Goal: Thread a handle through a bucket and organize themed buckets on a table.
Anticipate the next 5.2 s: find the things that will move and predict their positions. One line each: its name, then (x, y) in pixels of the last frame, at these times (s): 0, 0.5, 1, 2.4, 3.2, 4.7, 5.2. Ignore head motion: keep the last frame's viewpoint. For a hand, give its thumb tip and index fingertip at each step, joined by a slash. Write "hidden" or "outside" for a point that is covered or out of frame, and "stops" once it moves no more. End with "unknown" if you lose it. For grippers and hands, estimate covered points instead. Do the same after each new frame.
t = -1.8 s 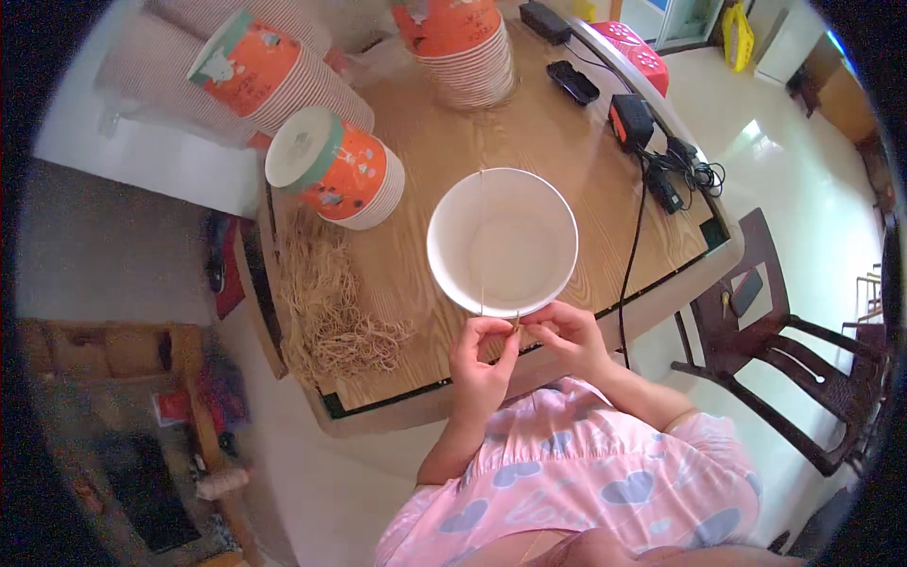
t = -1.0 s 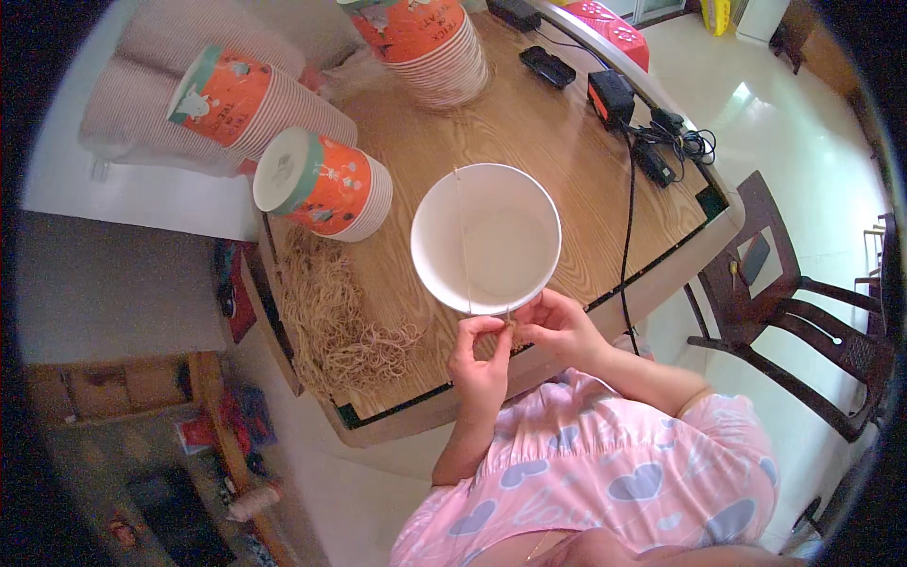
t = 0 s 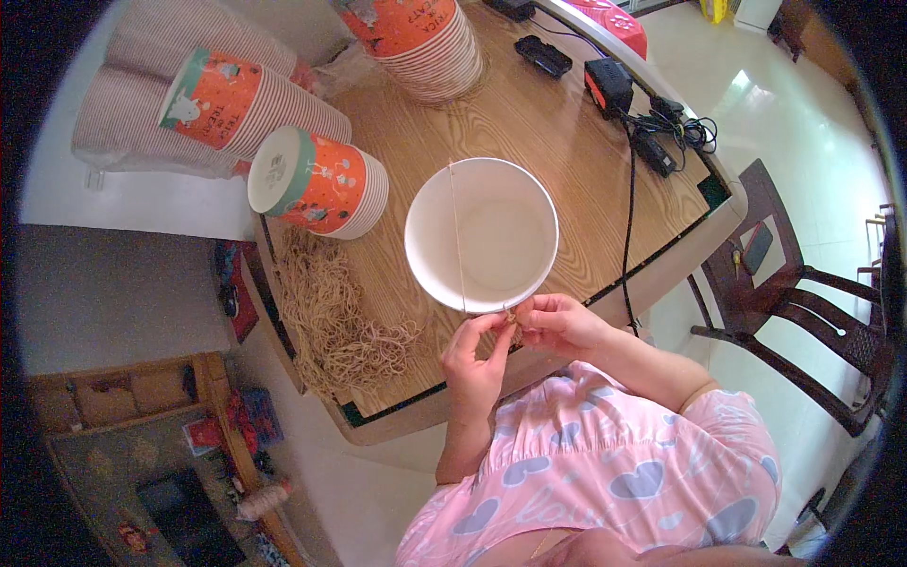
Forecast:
orange Halloween paper bucket: (482, 235) (477, 240) (477, 241) (485, 232) (466, 239) (451, 248) (448, 246)
twine handle: (461, 269) (456, 273) (454, 273) (455, 266) (442, 272) stops
left hand: (510, 328)/(500, 320) (496, 329)/(487, 322) (493, 326)/(486, 321) (501, 328)/(490, 320) (499, 333)/(493, 327) (486, 332)/(501, 313) (487, 321)/(492, 306)
right hand: (522, 314)/(517, 318) (522, 321)/(520, 325) (518, 329)/(522, 324) (519, 321)/(519, 315) (506, 308)/(492, 313) (508, 312)/(502, 316) (512, 318)/(509, 323)

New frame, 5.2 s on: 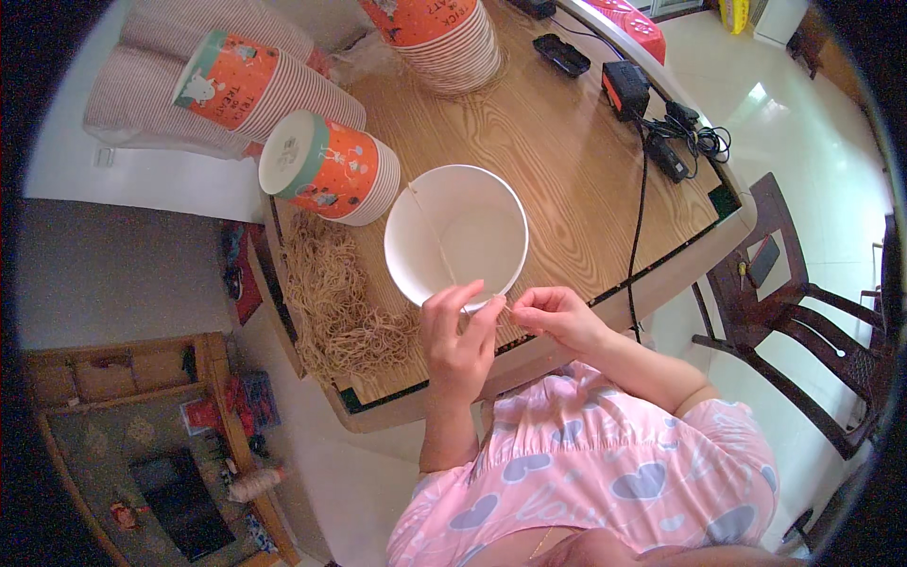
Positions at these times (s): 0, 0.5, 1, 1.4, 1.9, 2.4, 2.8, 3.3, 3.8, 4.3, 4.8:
twine handle: (446, 262) (454, 275) (460, 276) (464, 275) (467, 276) (465, 282) (475, 268) (479, 270) (488, 266) (483, 267) (481, 272)
left hand: (491, 315)/(497, 301) (506, 333)/(499, 326) (509, 332)/(500, 324) (501, 337)/(502, 329) (503, 338)/(505, 328) (489, 321)/(492, 334) (514, 327)/(507, 315) (520, 329)/(513, 322) (517, 324)/(510, 317) (506, 321)/(504, 316) (524, 333)/(523, 327)
right hand: (516, 314)/(513, 318) (517, 317)/(510, 320) (514, 318)/(513, 320) (518, 339)/(503, 315) (520, 335)/(507, 323) (518, 333)/(525, 332) (523, 326)/(530, 316) (530, 319)/(522, 311) (532, 328)/(527, 316) (520, 318)/(510, 310) (521, 302)/(524, 306)

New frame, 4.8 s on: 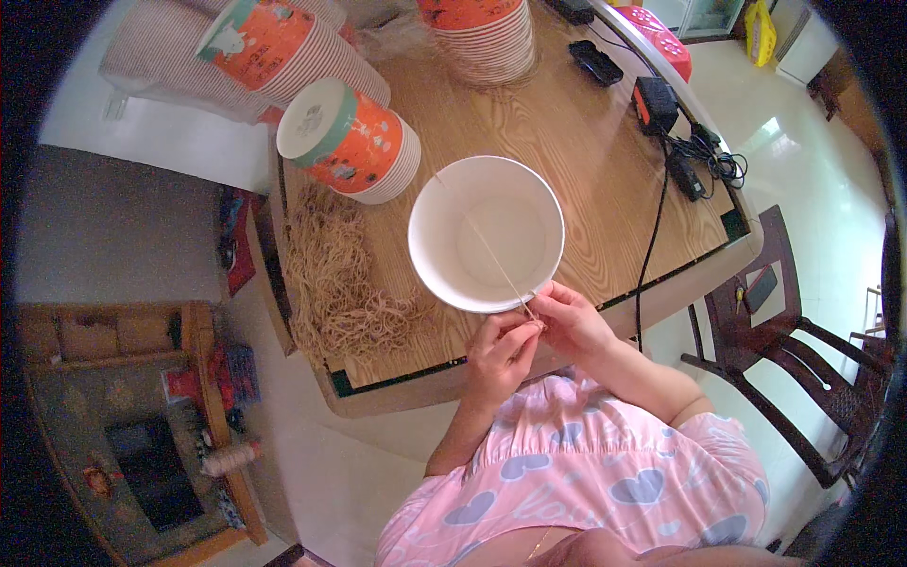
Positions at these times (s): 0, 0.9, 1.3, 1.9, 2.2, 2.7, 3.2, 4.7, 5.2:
orange Halloween paper bucket: (486, 234) (480, 232) (481, 232) (483, 233) (482, 234) (483, 236) (483, 237) (508, 237) (507, 234)
twine handle: (497, 264) (494, 267) (497, 266) (490, 268) (489, 269) (488, 271) (479, 271) (513, 261) (499, 259)
left hand: (534, 330)/(535, 323) (530, 320)/(525, 310) (523, 324)/(521, 317) (529, 325)/(524, 319) (527, 327)/(524, 321) (531, 329)/(526, 322) (510, 321)/(509, 319) (515, 323)/(510, 315) (521, 336)/(520, 329)
right hand: (534, 298)/(537, 303) (538, 302)/(537, 305) (535, 314)/(526, 313) (532, 316)/(526, 310) (532, 319)/(528, 318) (532, 318)/(528, 318) (535, 323)/(532, 321) (545, 331)/(543, 323) (531, 329)/(522, 313)

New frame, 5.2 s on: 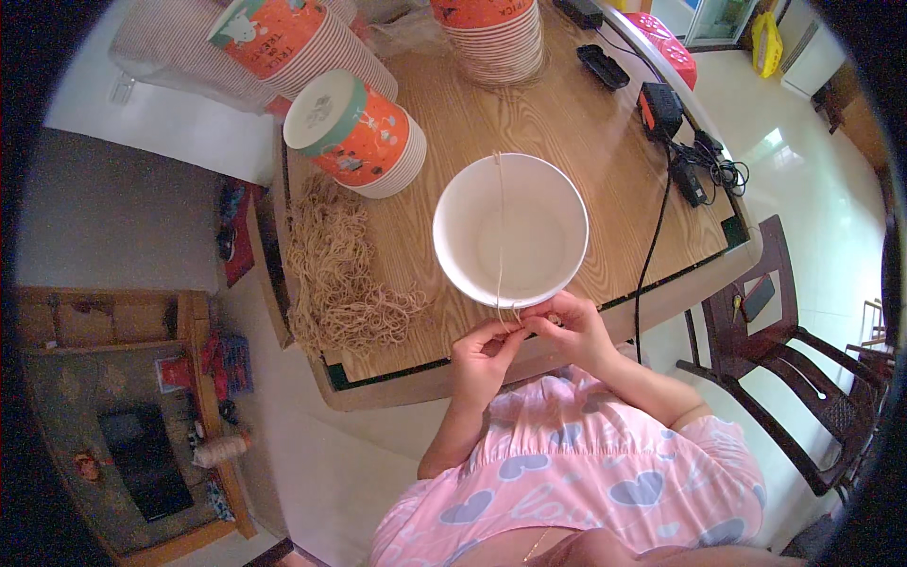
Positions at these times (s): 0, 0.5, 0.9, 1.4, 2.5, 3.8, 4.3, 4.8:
orange Halloween paper bucket: (510, 231) (508, 230) (506, 231) (457, 253) (489, 234) (513, 219) stops
twine handle: (502, 255) (501, 257) (498, 256) (464, 293) (506, 255) (521, 240) (525, 236) (529, 206)
left hand: (520, 333)/(520, 326) (513, 331)/(509, 325) (511, 331)/(506, 326) (530, 352)/(523, 354) (504, 310)/(503, 307) (511, 300)/(513, 294) (510, 298)/(509, 292) (490, 309)/(479, 298)
right hand: (531, 326)/(523, 310) (525, 322)/(516, 313) (523, 323)/(516, 316) (521, 300)/(516, 304) (526, 307)/(524, 306) (528, 317)/(528, 316) (527, 327)/(527, 327) (551, 267)/(518, 248)

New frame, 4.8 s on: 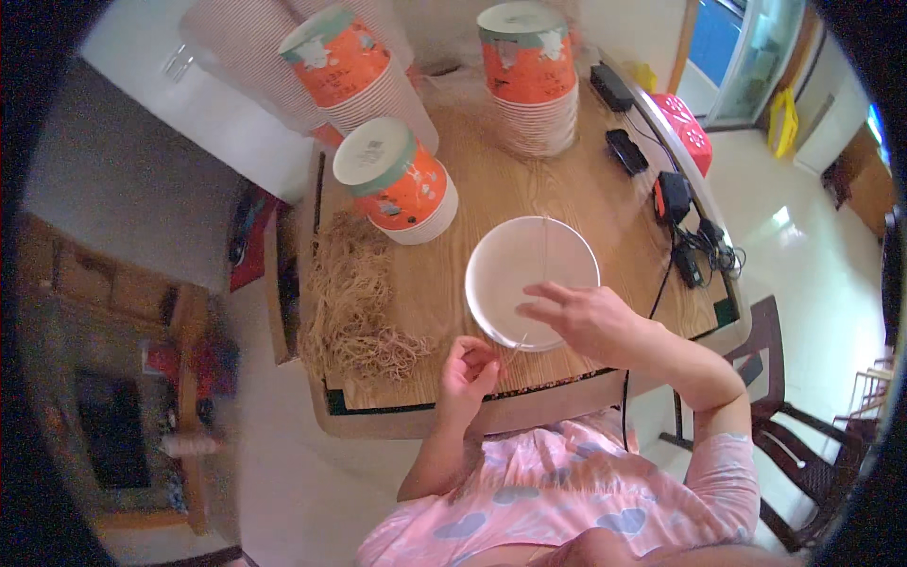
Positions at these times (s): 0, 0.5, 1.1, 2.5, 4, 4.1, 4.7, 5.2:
orange Halloween paper bucket: (533, 282) (538, 293) (577, 309) (541, 21) (528, 45) (531, 45) (521, 51) (523, 50)
twine handle: (546, 276) (511, 300) (524, 275) hidden hidden hidden hidden hidden
left hand: (496, 363)/(487, 351) (503, 344)/(472, 304) (519, 310)/(509, 273) (518, 286)/(508, 269) (540, 306)/(535, 298) (540, 307)/(536, 299) (527, 306)/(522, 293) (376, 222)/(375, 220)
right hand: (557, 332)/(531, 312) (505, 265)/(502, 260) (532, 241)/(528, 241) (621, 11)/outside (574, 40)/(549, 17) (575, 44)/(552, 20) (569, 92)/(542, 21) (462, 185)/(458, 182)

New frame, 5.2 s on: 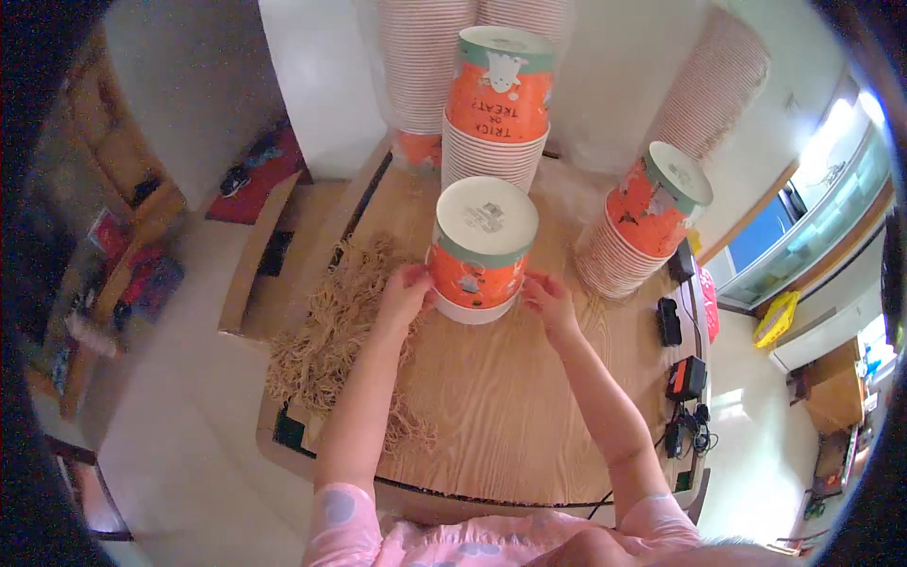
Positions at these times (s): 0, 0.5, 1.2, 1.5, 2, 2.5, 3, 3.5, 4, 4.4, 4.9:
orange Halloween paper bucket: (482, 242) (485, 241) (493, 231) (514, 262) (537, 426) (544, 482) (547, 446) (551, 432) stops
left hand: (430, 272)/(427, 267) (428, 265)/(428, 268) (433, 263)/(433, 264) (433, 246)/(429, 240) (460, 435)/(458, 403) (482, 481)/(480, 450) (485, 451)/(488, 422) (443, 444)/(445, 433) (416, 431)/(416, 423) (415, 424)/(415, 417) (420, 322)/(418, 319)
right hand: (529, 283)/(525, 277) (532, 271)/(526, 274) (543, 261)/(540, 269) (572, 250)/(559, 240) (573, 441)/(585, 408) (571, 484)/(584, 456) (560, 470)/(585, 439) (592, 454)/(604, 436) (589, 450)/(594, 438) (583, 449)/(586, 439) (579, 452)/(584, 443)

